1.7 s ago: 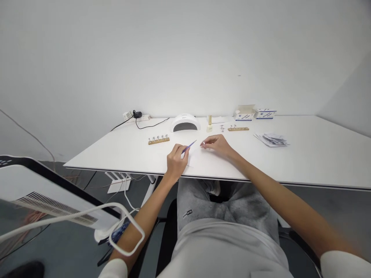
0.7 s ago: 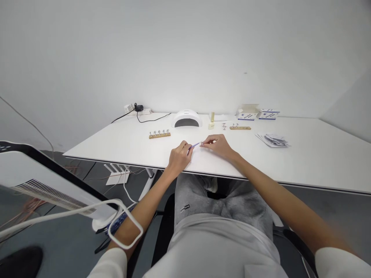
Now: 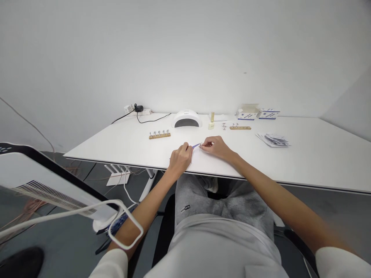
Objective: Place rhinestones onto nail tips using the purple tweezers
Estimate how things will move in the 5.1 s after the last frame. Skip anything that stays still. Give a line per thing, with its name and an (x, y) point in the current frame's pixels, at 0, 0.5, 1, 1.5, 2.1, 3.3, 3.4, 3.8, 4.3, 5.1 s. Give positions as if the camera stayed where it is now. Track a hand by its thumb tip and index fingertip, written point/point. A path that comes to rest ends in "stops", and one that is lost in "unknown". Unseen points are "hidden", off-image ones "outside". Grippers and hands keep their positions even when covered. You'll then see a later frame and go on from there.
purple tweezers: (192, 147) (193, 147) (193, 147) (191, 144) (184, 143) (189, 145) (189, 145) (189, 145) (187, 145) (185, 144)
nail tip on a small stand: (202, 145) (202, 145) (202, 145) (201, 145) (200, 148) (201, 145) (201, 145) (201, 146) (201, 145) (207, 139)
left hand: (192, 148)/(191, 151) (192, 148)/(191, 150) (192, 148)/(191, 150) (190, 146)/(191, 144) (183, 137)/(179, 139) (190, 145)/(191, 145) (190, 145)/(191, 145) (191, 145)/(190, 145) (191, 145)/(190, 145) (188, 143)/(186, 143)
right hand: (203, 146)/(204, 149) (203, 146)/(204, 149) (203, 146)/(204, 149) (201, 145)/(202, 146) (200, 150)/(199, 148) (200, 148)/(201, 148) (200, 147)/(201, 147) (201, 147)/(202, 147) (201, 147)/(201, 147) (205, 140)/(205, 138)

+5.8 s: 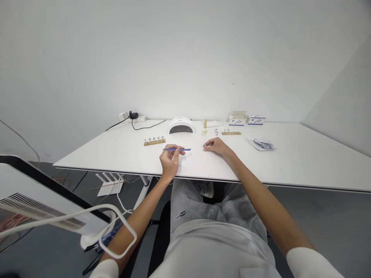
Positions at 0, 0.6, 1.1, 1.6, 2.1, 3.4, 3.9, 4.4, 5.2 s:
purple tweezers: (178, 149) (169, 145) (172, 150) (173, 153) (174, 154) (174, 154) (174, 154) (173, 153) (172, 150)
white rhinestone sheet: (186, 158) (181, 157) (182, 153) (181, 157) (180, 157) (179, 158) (178, 159) (178, 158) (186, 160)
left hand: (180, 147)/(177, 146) (169, 146)/(172, 144) (174, 150)/(175, 150) (176, 152)/(175, 153) (176, 152)/(175, 153) (176, 152)/(176, 154) (177, 152)/(176, 153) (176, 151)/(176, 152) (175, 149)/(175, 150)
right hand: (204, 150)/(205, 147) (181, 153)/(186, 146) (187, 147)/(185, 147) (183, 149)/(183, 151) (183, 148)/(183, 150) (183, 149)/(183, 150) (183, 149)/(184, 151) (184, 148)/(187, 151) (208, 151)/(206, 146)

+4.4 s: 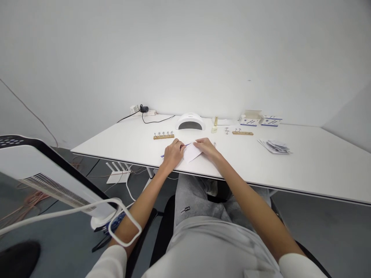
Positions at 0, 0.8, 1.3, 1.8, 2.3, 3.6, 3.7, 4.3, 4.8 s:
purple tweezers: (182, 148) (181, 145) (193, 151) (193, 152) (194, 152) (194, 152) (194, 152) (188, 145) (193, 144)
nail tip on a small stand: (215, 144) (215, 144) (206, 147) (204, 151) stops
white rhinestone sheet: (192, 152) (199, 156) stops
left hand: (185, 146)/(185, 147) (184, 144)/(184, 145) (196, 149)/(196, 149) (197, 151)/(195, 152) (197, 151)/(196, 152) (195, 152)/(195, 154) (195, 151)/(196, 153) (192, 144)/(192, 143) (193, 145)/(190, 143)
right hand: (193, 144)/(197, 147) (218, 148)/(216, 143) (208, 147)/(207, 147) (206, 151)/(206, 153) (205, 152)/(206, 153) (205, 152)/(206, 154) (205, 152)/(206, 153) (205, 151)/(204, 151) (205, 150)/(204, 150)

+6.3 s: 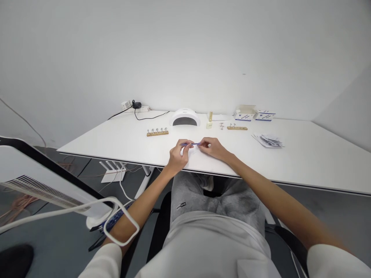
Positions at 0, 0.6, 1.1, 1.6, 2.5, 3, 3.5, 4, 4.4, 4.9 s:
purple tweezers: (191, 144) (188, 143) (190, 146) (190, 144) (185, 141) (184, 141) (184, 141) (184, 142) (183, 141) (179, 138)
nail tip on a small stand: (199, 145) (199, 144) (200, 145) (200, 144) (220, 145) (232, 144) (223, 129) (219, 140) stops
left hand: (190, 146)/(192, 144) (188, 146)/(188, 143) (190, 149)/(193, 146) (188, 147)/(191, 144) (185, 141)/(185, 141) (185, 141)/(186, 140) (185, 141)/(185, 141) (185, 141)/(186, 141) (182, 140)/(181, 134) (178, 136)/(177, 129)
right hand: (200, 146)/(200, 147) (200, 145)/(200, 145) (201, 145)/(200, 146) (201, 145)/(200, 146) (215, 149)/(215, 148) (221, 149)/(219, 145) (222, 134)/(219, 133) (218, 143)/(217, 141) (221, 142)/(219, 140) (223, 143)/(220, 140)

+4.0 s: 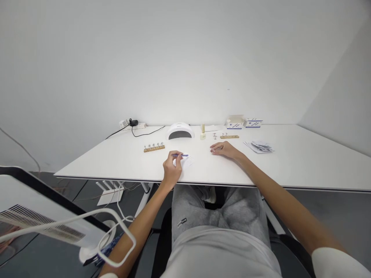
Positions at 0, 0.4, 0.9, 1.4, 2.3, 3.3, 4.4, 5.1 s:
purple tweezers: (179, 155) (177, 155) (174, 153) (172, 157) (175, 160) (175, 160) (174, 160) (172, 157)
left hand: (180, 155)/(180, 155) (177, 154)/(175, 149) (172, 151)/(171, 144) (175, 155)/(177, 155) (177, 158)/(178, 159) (178, 158)/(178, 160) (178, 158)/(178, 158) (175, 154)/(177, 155)
right hand: (212, 153)/(211, 152) (215, 152)/(213, 150) (217, 153)/(214, 150) (184, 155)/(188, 149) (186, 155)/(188, 155) (184, 156)/(187, 155) (184, 155)/(186, 155) (185, 153)/(183, 148)

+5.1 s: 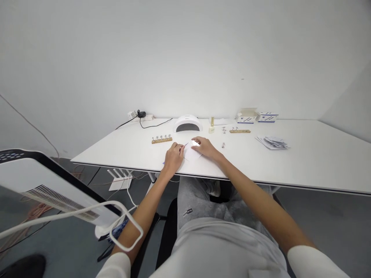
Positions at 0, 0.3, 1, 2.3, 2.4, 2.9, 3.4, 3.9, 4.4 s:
purple tweezers: (180, 149) (181, 149) (181, 148) (191, 154) (191, 154) (192, 154) (190, 149) (184, 146) (192, 149)
nail tip on a small stand: (223, 144) (223, 144) (222, 145) (202, 153) stops
white rhinestone sheet: (192, 151) (195, 159) stops
left hand: (183, 146)/(185, 147) (184, 147)/(185, 147) (186, 147)/(186, 148) (196, 152)/(196, 153) (196, 152)/(196, 153) (194, 153)/(195, 153) (192, 149)/(195, 147) (183, 141)/(184, 144) (193, 147)/(197, 148)
right hand: (193, 146)/(191, 141) (215, 136)/(208, 133) (218, 147)/(220, 146) (201, 152)/(205, 154) stops

